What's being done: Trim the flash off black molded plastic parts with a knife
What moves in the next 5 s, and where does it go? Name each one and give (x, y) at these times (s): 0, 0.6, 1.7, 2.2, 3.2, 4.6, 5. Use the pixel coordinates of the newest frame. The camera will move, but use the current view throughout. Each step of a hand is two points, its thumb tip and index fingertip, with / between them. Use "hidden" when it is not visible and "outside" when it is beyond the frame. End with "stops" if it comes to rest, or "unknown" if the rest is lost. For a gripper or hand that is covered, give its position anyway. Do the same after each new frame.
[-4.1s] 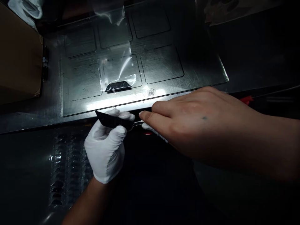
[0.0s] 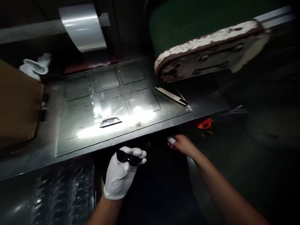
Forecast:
utility knife: (172, 96) (172, 96) (172, 96) (167, 95) (119, 109) (154, 100) (154, 100)
black molded plastic part: (129, 158) (107, 155) (100, 110) (105, 110) (102, 110) (96, 114) hidden
black molded plastic part: (111, 122) (111, 122) (111, 122) (111, 122) (111, 122) (99, 165) outside
left hand: (129, 161)/(129, 150) (117, 157)/(114, 145) (92, 121)/(94, 115) (89, 119)/(88, 109) (94, 118)/(97, 114) (84, 175)/(80, 165) outside
right hand: (167, 136)/(168, 142) (122, 161)/(118, 160) (121, 111)/(121, 112) (176, 100)/(166, 93) (131, 107)/(115, 110) (91, 183)/(101, 175) (108, 178)/(111, 173)

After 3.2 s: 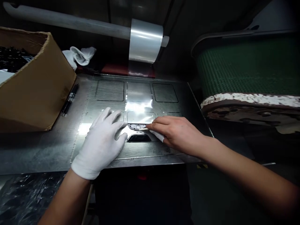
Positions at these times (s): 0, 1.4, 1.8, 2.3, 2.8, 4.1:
utility knife: (149, 127) (185, 129) stops
black molded plastic part: (137, 126) (139, 133) hidden hidden hidden (150, 127)
black molded plastic part: (139, 137) (117, 190) outside outside outside hidden
left hand: (126, 131)/(130, 128) (104, 204)/(104, 189) outside outside outside (145, 128)/(145, 130)
right hand: (168, 132)/(148, 128) (114, 221)/(119, 206) (110, 202)/(112, 195) (133, 181)/(129, 174) (136, 174)/(137, 173) unknown

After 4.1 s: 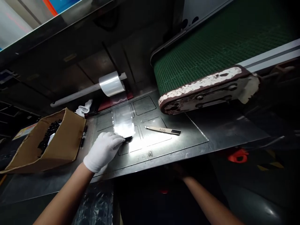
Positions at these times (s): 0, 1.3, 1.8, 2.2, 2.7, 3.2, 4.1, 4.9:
black molded plastic part: (127, 139) hidden hidden (125, 150) stops
black molded plastic part: hidden outside outside (165, 117) (124, 190) (138, 187) (133, 198) (142, 193)
small black plastic sprue: hidden hidden hidden (175, 109) (128, 184) (143, 182) hidden (147, 183)
clear protective film strip: (123, 120) hidden hidden (124, 128) stops

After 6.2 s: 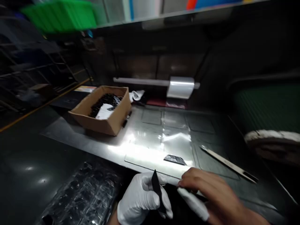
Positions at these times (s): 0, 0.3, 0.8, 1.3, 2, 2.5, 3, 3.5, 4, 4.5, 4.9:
utility knife: (229, 164) (229, 164) (229, 164) (229, 164) (229, 164) (229, 164) (229, 164) (216, 161) (226, 214) (218, 220) (210, 216)
black molded plastic part: (158, 192) (109, 165) (141, 175) (208, 196) (199, 197) (178, 197) (176, 192) (181, 205) (196, 209) (197, 211) (198, 213)
left hand: (161, 200)/(166, 188) (116, 163)/(119, 166) (122, 165)/(145, 162) (181, 175)/(206, 180) (182, 170)/(207, 181) (167, 186)/(188, 182) (185, 200)/(177, 185) (181, 204)/(175, 172) (193, 205)/(189, 179) (190, 204)/(191, 182) (193, 205)/(193, 185)
right hand: (190, 197)/(180, 188) (107, 111)/(103, 98) (167, 198)/(162, 193) (199, 214)/(190, 211) outside/(221, 220) (188, 221)/(183, 216) (192, 212)/(189, 205) (229, 173)/(212, 156) outside/(220, 214) outside/(202, 217) outside/(204, 224)

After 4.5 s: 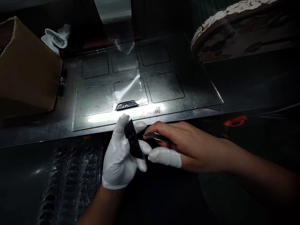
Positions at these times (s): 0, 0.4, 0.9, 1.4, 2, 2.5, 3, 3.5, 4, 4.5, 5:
utility knife: (156, 136) (153, 136) (149, 138) (148, 135) (148, 137) (147, 140) (152, 141) (155, 127) (155, 125) (186, 104) hidden
black molded plastic part: (133, 139) (135, 141) (136, 140) (136, 139) (138, 141) (137, 139) (136, 138) (144, 143) (147, 141) (148, 144) (132, 133)
left hand: (126, 137)/(127, 117) (129, 137)/(132, 118) (131, 139)/(132, 121) (131, 135)/(130, 121) (132, 137)/(132, 123) (129, 134)/(132, 122) (130, 132)/(131, 119) (140, 139)/(148, 128) (146, 137)/(153, 130) (147, 137)/(156, 139) (131, 132)/(133, 125)
right hand: (150, 158)/(144, 141) (151, 169)/(150, 144) (156, 164)/(151, 142) (151, 157)/(153, 141) (151, 159)/(152, 140) (143, 161)/(150, 140) (148, 161)/(154, 145) (173, 128)/(152, 120) (177, 127)/(158, 122) (168, 126)/(176, 137) unknown

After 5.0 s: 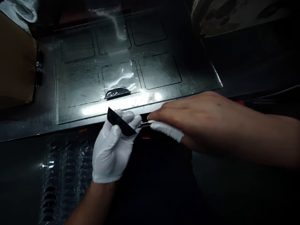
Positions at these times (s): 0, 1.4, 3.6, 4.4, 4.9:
utility knife: hidden (141, 130) (196, 71) stops
red air blow gun: (240, 102) (240, 102) (179, 131) (222, 128) (268, 125)
black molded plastic part: (120, 122) (123, 125) hidden hidden (163, 132)
left hand: (120, 121)/(122, 114) (128, 126)/(123, 115) (136, 113)/(138, 113) (98, 94)/(99, 90) (170, 134)/(164, 129)

